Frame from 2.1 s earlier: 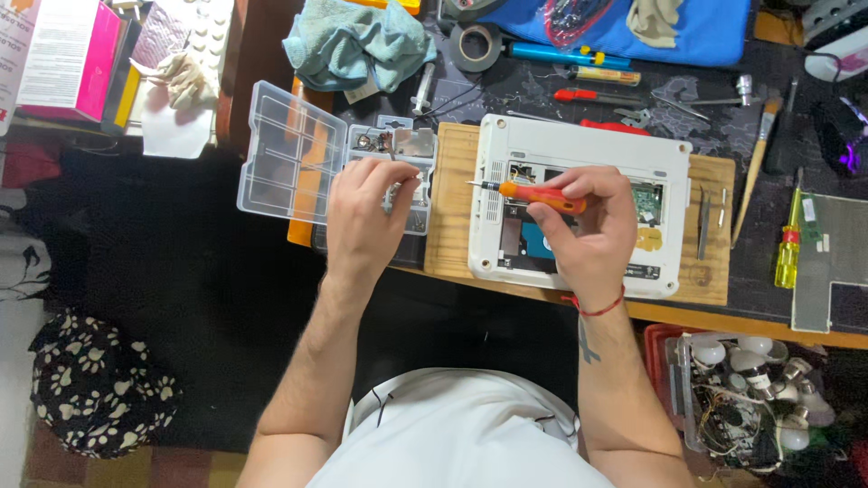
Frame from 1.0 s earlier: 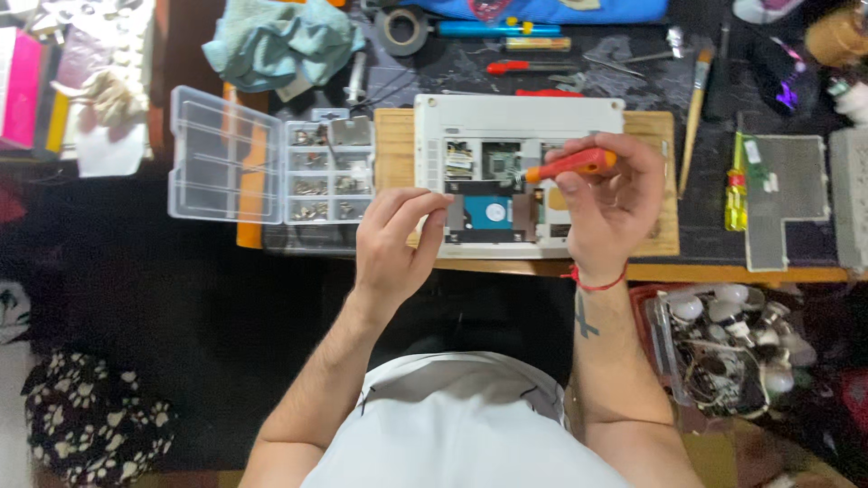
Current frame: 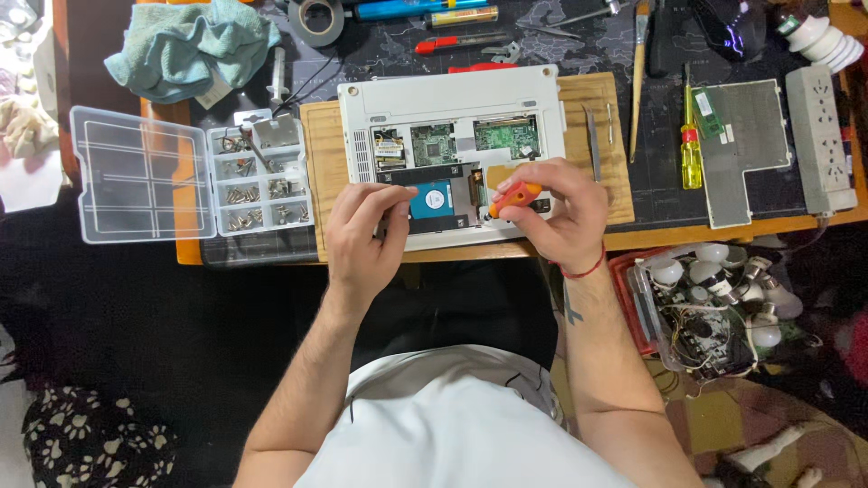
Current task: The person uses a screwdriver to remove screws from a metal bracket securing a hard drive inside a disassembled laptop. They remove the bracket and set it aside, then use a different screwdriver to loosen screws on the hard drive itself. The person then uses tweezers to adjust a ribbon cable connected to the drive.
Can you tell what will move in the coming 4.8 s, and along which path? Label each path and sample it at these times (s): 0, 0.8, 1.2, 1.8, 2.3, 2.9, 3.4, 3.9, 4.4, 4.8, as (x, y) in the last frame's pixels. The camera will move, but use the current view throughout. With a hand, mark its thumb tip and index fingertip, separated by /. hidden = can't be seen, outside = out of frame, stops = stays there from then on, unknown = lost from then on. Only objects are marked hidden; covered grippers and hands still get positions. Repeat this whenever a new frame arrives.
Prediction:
orange-handled screwdriver: (513, 198) (491, 212) (495, 214) (493, 215) (497, 209) (495, 217) (500, 208) stops
left hand: (401, 198)/(415, 191) (399, 199)/(415, 192) (400, 199)/(417, 194) (402, 201)/(416, 197) (401, 202)/(417, 196) (402, 203)/(418, 198) (442, 232)/(446, 230) (452, 238)/(453, 234) (424, 216)/(423, 220) (431, 223)/(431, 225)
right hand: (496, 207)/(519, 172) (482, 217)/(479, 197) (489, 223)/(496, 201) (494, 217)/(480, 200) (516, 207)/(492, 190) (487, 218)/(491, 198) (520, 207)/(492, 188) (491, 217)/(489, 182) (512, 204)/(494, 180) (512, 206)/(493, 189)

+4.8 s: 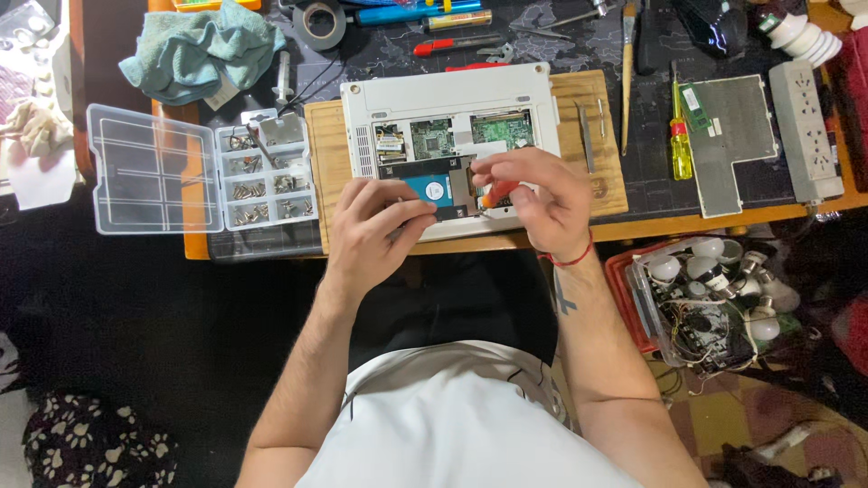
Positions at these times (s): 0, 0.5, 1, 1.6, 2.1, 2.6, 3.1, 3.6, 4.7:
orange-handled screwdriver: (498, 191) (496, 193) (498, 185) (498, 186) (498, 183) (503, 137) (457, 141) (451, 147) (356, 160)
left hand: (431, 210)/(432, 211) (409, 200)/(419, 199) (411, 199)/(419, 201) (411, 199)/(421, 200) (411, 199)/(419, 200) (410, 199)/(413, 187) (412, 199)/(406, 183) (406, 193)/(404, 186) (266, 169)/(265, 160)
right hand: (509, 188)/(490, 172) (491, 208)/(489, 171) (485, 194)/(489, 164) (500, 184)/(493, 156) (510, 179)/(503, 152) (528, 123)/(542, 92) (472, 125)/(491, 94) (465, 134)/(486, 100) (361, 173)/(390, 154)

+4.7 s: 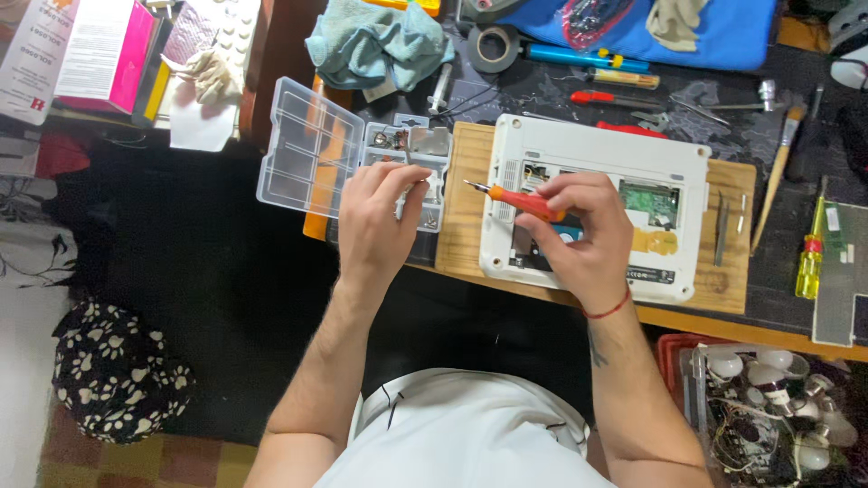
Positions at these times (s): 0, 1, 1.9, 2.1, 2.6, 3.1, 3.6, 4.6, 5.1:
orange-handled screwdriver: (517, 199) (540, 186) (666, 223) (668, 226) (670, 206) (675, 211) (750, 245) (729, 229) (718, 233)
left hand: (422, 180)/(429, 174) (431, 166)/(442, 157) (552, 225)/(560, 224) (542, 221)/(554, 216) (519, 206)/(545, 201) (521, 207)/(542, 202) (528, 213)/(546, 209) (528, 215)/(546, 212) (510, 209)/(531, 205)
right hand: (517, 214)/(554, 205) (548, 197)/(590, 193) (699, 231)/(739, 214) (705, 230)/(738, 215) (701, 222)/(739, 223) (697, 234)/(734, 244) (774, 259)/(797, 270) (741, 249)/(751, 250) (618, 246)/(618, 244)

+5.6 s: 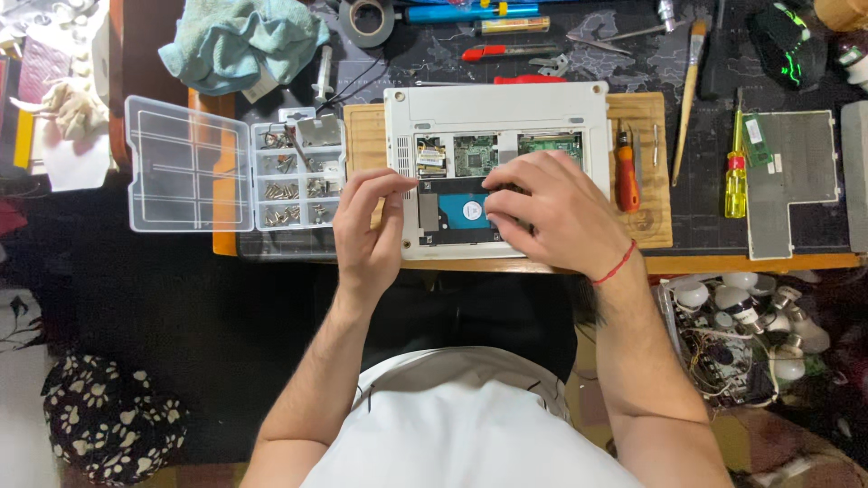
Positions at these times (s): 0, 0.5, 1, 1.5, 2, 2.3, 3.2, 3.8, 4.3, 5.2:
black metal hard drive bracket: (464, 211) (464, 212) (463, 211) (463, 210) (463, 211) (465, 212) (465, 212) (466, 210) (472, 204) (484, 196)
left hand: (391, 193)/(414, 180) (397, 193)/(419, 183) (402, 195)/(424, 185) (403, 195)/(424, 186) (403, 196)/(427, 187) (404, 197)/(425, 187) (407, 197)/(429, 186) (405, 198)/(427, 189) (406, 196)/(427, 187) (442, 202)/(429, 157)
right hand: (491, 212)/(492, 211) (488, 193)/(490, 213) (515, 192)/(498, 199) (512, 227)/(497, 224) (487, 218)/(488, 221) (485, 218)/(486, 220) (495, 261)/(495, 187) (508, 245)/(505, 153) (517, 240)/(519, 146) (527, 226)/(568, 149)

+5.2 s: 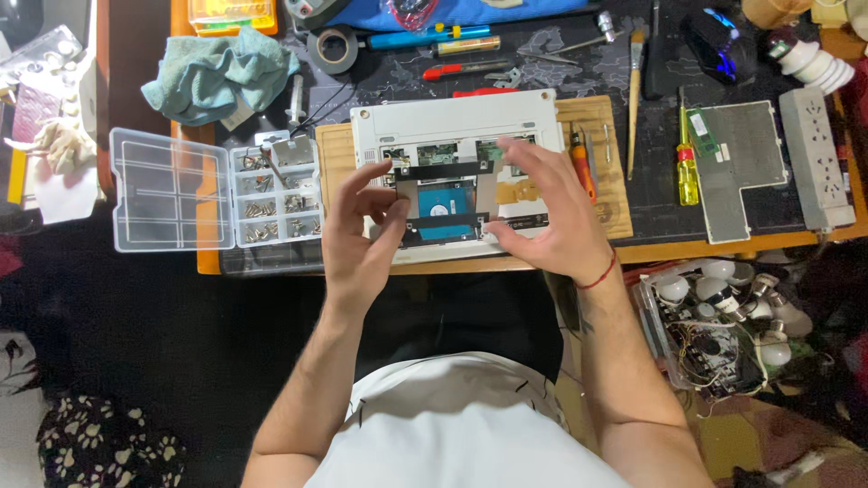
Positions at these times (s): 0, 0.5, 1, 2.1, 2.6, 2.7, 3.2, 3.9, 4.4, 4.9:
black metal hard drive bracket: (443, 198) (478, 212) (470, 212) (495, 202) (550, 208) (568, 218) (705, 174) (756, 140) (752, 141) (747, 139)
left hand: (403, 206)/(385, 163) (435, 206)/(447, 220) (419, 201)/(431, 221) (454, 215)/(459, 205) (526, 208)/(538, 206) (547, 210)/(562, 210) (630, 236)/(647, 214) (616, 250)/(631, 240) (613, 250)/(627, 244) (625, 250)/(640, 245)
right hand: (483, 221)/(506, 146) (525, 200)/(523, 209) (522, 204)/(515, 216) (540, 218)/(536, 221) (592, 230)/(606, 201) (608, 245)/(627, 219) (750, 217)/(758, 208) (815, 163)/(813, 157) (813, 163)/(803, 161) (827, 155)/(819, 156)

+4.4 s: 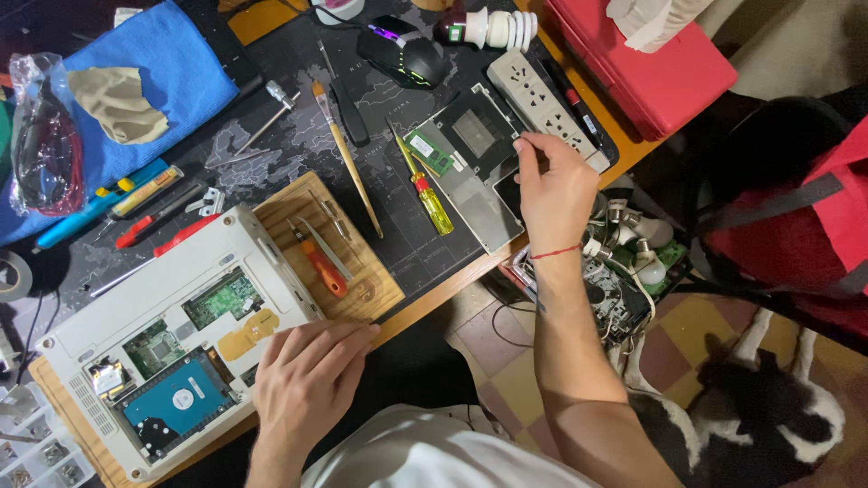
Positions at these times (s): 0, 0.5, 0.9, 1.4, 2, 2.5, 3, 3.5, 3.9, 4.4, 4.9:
left hand: (362, 345)/(374, 330) (363, 349)/(376, 334) (338, 390)/(351, 361) (152, 452)/(149, 431) (53, 446)/(48, 432) (53, 457)/(63, 445) (47, 463)/(63, 462) (61, 455)/(76, 456) (62, 454)/(75, 453) (55, 457)/(72, 457) (62, 451)/(81, 449)
right hand: (524, 141)/(519, 138) (510, 146)/(510, 146) (348, 297)/(344, 299) (214, 374)/(209, 377) (140, 377)/(127, 382) (151, 367)/(145, 363) (152, 367)/(144, 370) (180, 374)/(176, 369) (165, 373)/(156, 370) (176, 387)/(169, 387) (298, 266)/(308, 267)

